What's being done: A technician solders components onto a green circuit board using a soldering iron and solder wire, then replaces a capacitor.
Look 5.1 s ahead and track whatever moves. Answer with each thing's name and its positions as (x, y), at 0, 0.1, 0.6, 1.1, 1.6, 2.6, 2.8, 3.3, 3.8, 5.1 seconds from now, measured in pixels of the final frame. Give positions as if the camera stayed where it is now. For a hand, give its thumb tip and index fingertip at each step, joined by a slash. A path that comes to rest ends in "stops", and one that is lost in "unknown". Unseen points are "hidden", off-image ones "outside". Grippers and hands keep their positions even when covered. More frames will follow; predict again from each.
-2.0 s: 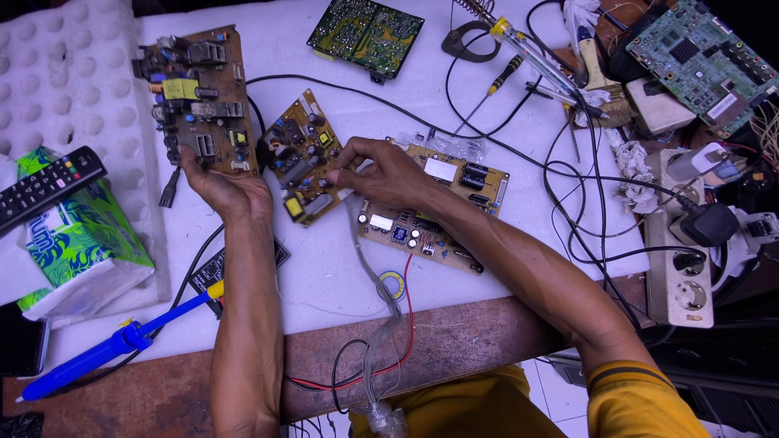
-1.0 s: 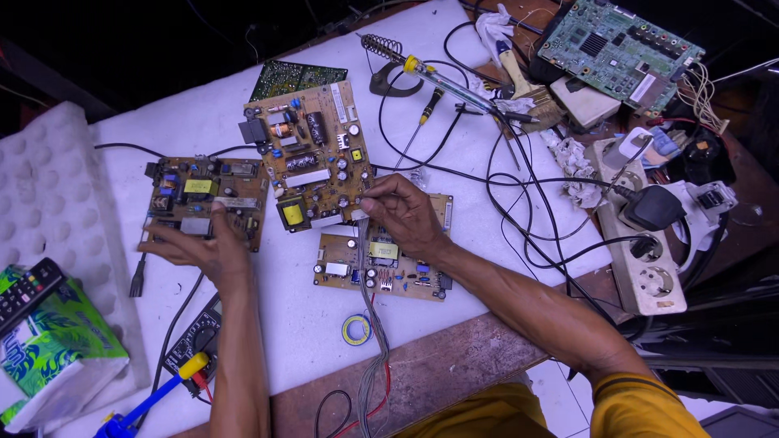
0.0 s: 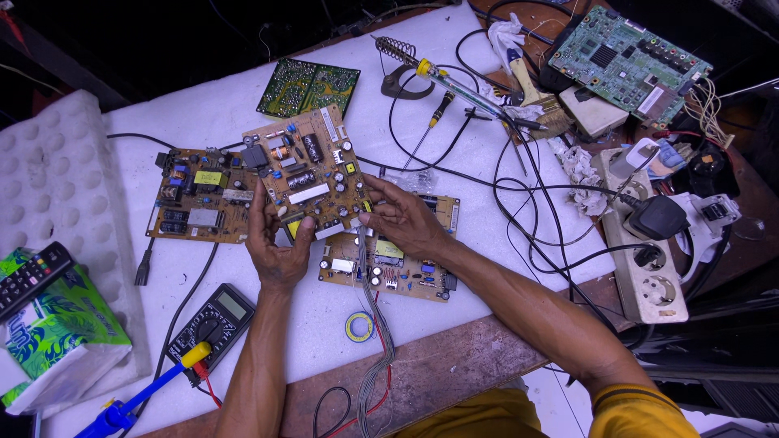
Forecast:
green and brown circuit board with grey ribbon cable: (307, 174) (308, 176) (310, 181) (312, 184) (314, 187) (322, 191) (322, 191) (319, 175) (295, 184) (298, 172)
left hand: (311, 217)/(257, 179) (307, 216)/(256, 177) (289, 225)/(266, 178) (291, 229)/(265, 184) (286, 219)/(270, 179) (277, 212)/(280, 187) (279, 214)/(281, 187) (296, 226)/(278, 175) (295, 235)/(247, 188) (296, 232)/(253, 179)
right hand: (358, 217)/(360, 174) (358, 218)/(360, 175) (364, 213)/(364, 177) (366, 209)/(364, 178) (367, 208)/(362, 183) (365, 212)/(362, 187) (364, 212)/(363, 185) (361, 224)/(360, 181) (358, 228)/(358, 196) (360, 227)/(359, 187)

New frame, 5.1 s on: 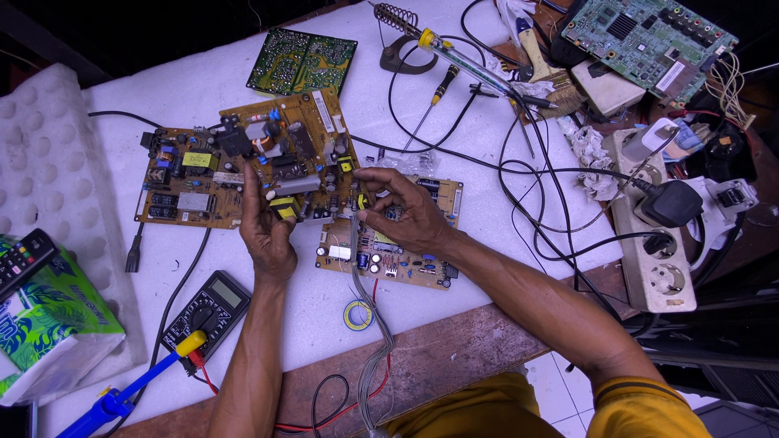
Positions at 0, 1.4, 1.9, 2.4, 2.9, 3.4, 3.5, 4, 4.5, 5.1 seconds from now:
green and brown circuit board with grey ribbon cable: (292, 155) (309, 157) (305, 160) (319, 155) (319, 154) (316, 155) stops
left hand: (291, 218)/(244, 162) (290, 218)/(270, 159) (298, 222)/(251, 162) (343, 230)/(278, 179) (342, 232)/(280, 186) (347, 231)/(281, 183) (349, 231)/(281, 183) (352, 225)/(280, 179) (351, 222)/(279, 178) (333, 216)/(265, 171)
right hand: (359, 213)/(357, 171) (356, 229)/(357, 181) (365, 199)/(356, 159) (352, 212)/(368, 144) (354, 210)/(368, 141) (357, 208)/(365, 140) stops

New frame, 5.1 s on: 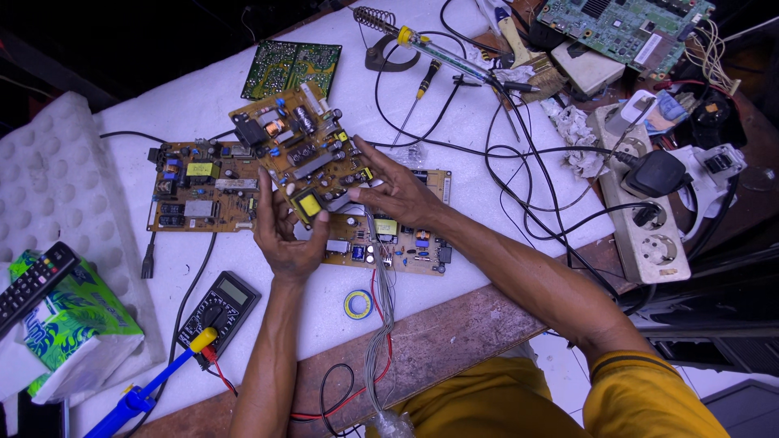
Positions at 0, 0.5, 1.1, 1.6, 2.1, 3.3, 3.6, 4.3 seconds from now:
green and brown circuit board with grey ribbon cable: (301, 153) (265, 150) (262, 154) (279, 170) (262, 181) stops
blue spool of solder wire: (358, 304) (358, 304) (358, 304) (345, 314) (324, 331) (383, 218) (385, 251) (396, 270)
left hand: (325, 211)/(258, 172) (262, 209)/(218, 174) (257, 199)/(225, 181) (251, 196)/(237, 180) (242, 201)/(264, 178) (342, 231)/(352, 248) (350, 238)/(359, 250) (349, 234)/(360, 236)
right hand: (349, 197)/(353, 137) (339, 232)/(332, 190) (326, 291)/(302, 274) (364, 321)/(349, 304) (339, 351)/(317, 311) (388, 247)/(388, 196) (397, 257)/(381, 220) (414, 273)/(388, 238)

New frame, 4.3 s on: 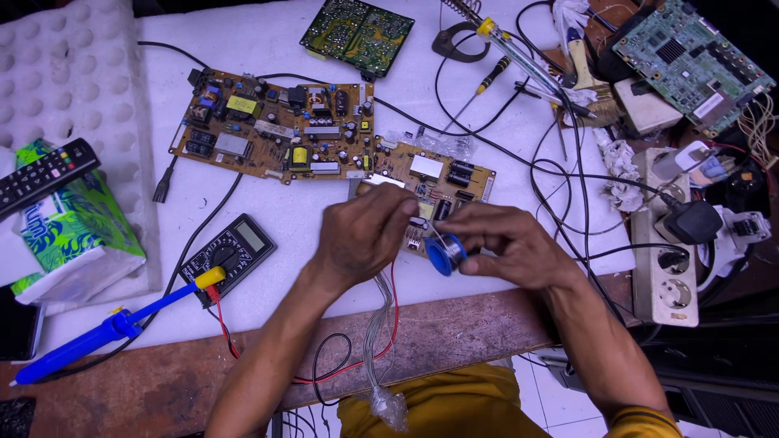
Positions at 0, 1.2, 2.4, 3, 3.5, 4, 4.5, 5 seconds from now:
green and brown circuit board with grey ribbon cable: (330, 129) (330, 129) (357, 151) (343, 148) (348, 150) stops
blue spool of solder wire: (444, 253) (349, 235) (244, 198) stops
soldering iron with yellow collar: (504, 43) (504, 43) (517, 56) (468, 127) (418, 176) (416, 181) (402, 185) (398, 189)
left hand: (413, 206)/(419, 211) (306, 173)/(296, 184) (279, 138)/(289, 136) (275, 146)/(292, 145) (274, 150)/(296, 143) (280, 153)/(296, 148) (280, 156)/(295, 167) (278, 155)/(294, 165)
right hand: (462, 260)/(442, 220) (355, 248)/(343, 222) (529, 83)/(536, 54) (483, 146)/(489, 126) (435, 185)/(433, 169) (435, 193)/(431, 175) (425, 199)/(421, 183) (424, 207)/(420, 191)

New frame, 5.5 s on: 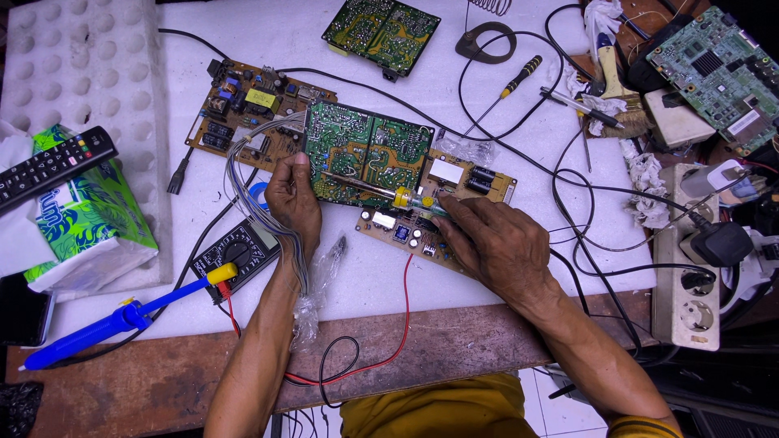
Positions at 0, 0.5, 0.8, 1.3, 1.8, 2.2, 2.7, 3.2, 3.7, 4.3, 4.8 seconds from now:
soldering iron with yellow collar: (421, 202) (430, 200) (428, 203) (426, 201) (427, 201) (427, 201) (427, 201) (438, 200) (450, 202) (446, 200) (443, 198)
left hand: (297, 154)/(312, 165) (298, 156)/(311, 166) (297, 158)/(309, 166) (295, 156)/(309, 162) (296, 156)/(311, 160) (295, 157)/(310, 160) (296, 157)/(309, 160) (296, 165)/(309, 152) (314, 177)/(321, 159) stops
right hand: (445, 219)/(441, 204) (454, 217)/(450, 201) (451, 218)/(447, 202) (450, 214)/(444, 198) (450, 215)/(445, 198) (450, 214)/(445, 198) (450, 215)/(444, 199) (459, 216)/(455, 198) (469, 214)/(464, 194) (467, 210)/(460, 191) (464, 210)/(457, 192)

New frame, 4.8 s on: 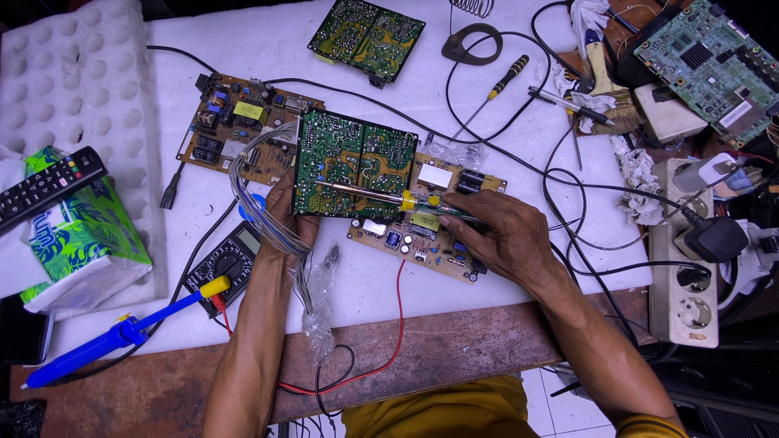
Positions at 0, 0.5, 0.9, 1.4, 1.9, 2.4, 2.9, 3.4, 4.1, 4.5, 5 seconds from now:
green and brown circuit board with grey ribbon cable: (354, 164) (350, 169) (352, 168) (359, 172) (361, 179) (358, 184) (353, 175) (330, 173) (238, 133) (309, 141) (305, 135)
soldering iron with yellow collar: (428, 204) (437, 201) (440, 197) (449, 197) (445, 211) (462, 197) (543, 41) (553, 64) (520, 51) (518, 58) (503, 50)
left hand: (301, 182)/(307, 169) (307, 193)/(315, 177) (310, 189)/(318, 170) (311, 194)/(320, 173) (309, 198)/(325, 175) (306, 196)/(326, 178) (295, 181)/(309, 168) (265, 170)/(286, 156) (220, 160)/(230, 136) (277, 142)/(289, 122) (284, 160)/(304, 156)
right hand: (450, 216)/(443, 198) (456, 212)/(450, 194) (460, 208)/(453, 189) (468, 208)/(463, 188) (463, 220)/(456, 202) (477, 207)/(473, 186) (550, 80)/(553, 56) (569, 89)/(575, 57) (537, 80)/(538, 48) (530, 87)/(534, 55) (471, 103)/(486, 58)

